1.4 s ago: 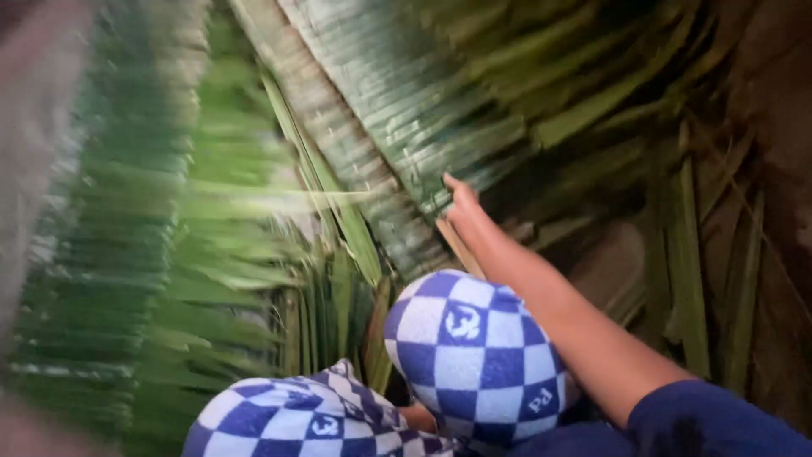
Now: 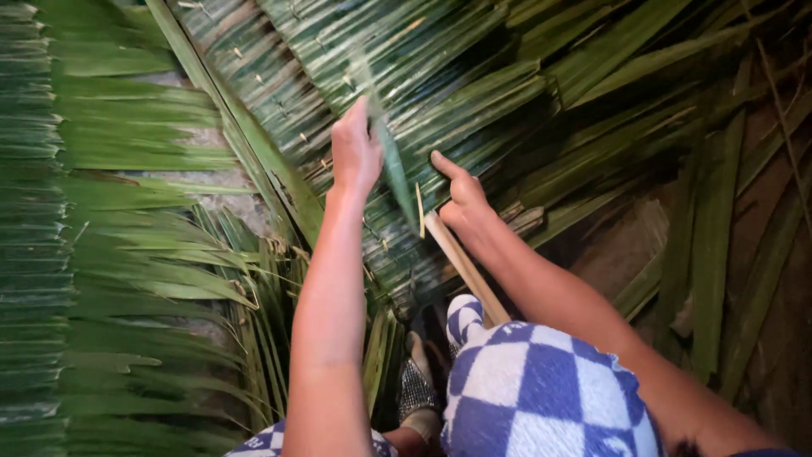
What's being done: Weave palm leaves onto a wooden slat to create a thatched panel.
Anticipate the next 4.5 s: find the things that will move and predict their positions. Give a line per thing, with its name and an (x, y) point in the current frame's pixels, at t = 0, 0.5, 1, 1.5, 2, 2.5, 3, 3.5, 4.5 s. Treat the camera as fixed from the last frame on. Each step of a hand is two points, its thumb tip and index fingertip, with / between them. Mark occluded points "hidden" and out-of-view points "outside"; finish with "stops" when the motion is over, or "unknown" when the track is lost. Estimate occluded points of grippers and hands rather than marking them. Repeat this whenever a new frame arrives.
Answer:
palm leaf panel on a wooden slat: (425, 70) (420, 88) (423, 89) (428, 70) (422, 63) (407, 56) (395, 47) (396, 51) (390, 58)
thin green stitching strip: (391, 159) (395, 132) (411, 232) (378, 137) (385, 76) (325, 130) (387, 57) (387, 57) (372, 132)
left hand: (377, 124)/(376, 102) (433, 211)/(418, 189) (406, 229)/(426, 244) (421, 152)/(365, 151) (394, 153)/(367, 156) (390, 156)/(367, 163) (394, 156)/(367, 168) (398, 156)/(375, 163) (421, 139)/(401, 125)
right hand: (420, 151)/(427, 159) (423, 156)/(433, 164) (429, 161)/(436, 166) (433, 156)/(442, 162) (437, 158)/(449, 165) (529, 120)/(552, 105) (526, 43)/(515, 13) (436, 142)/(431, 99) (460, 126)/(451, 71)

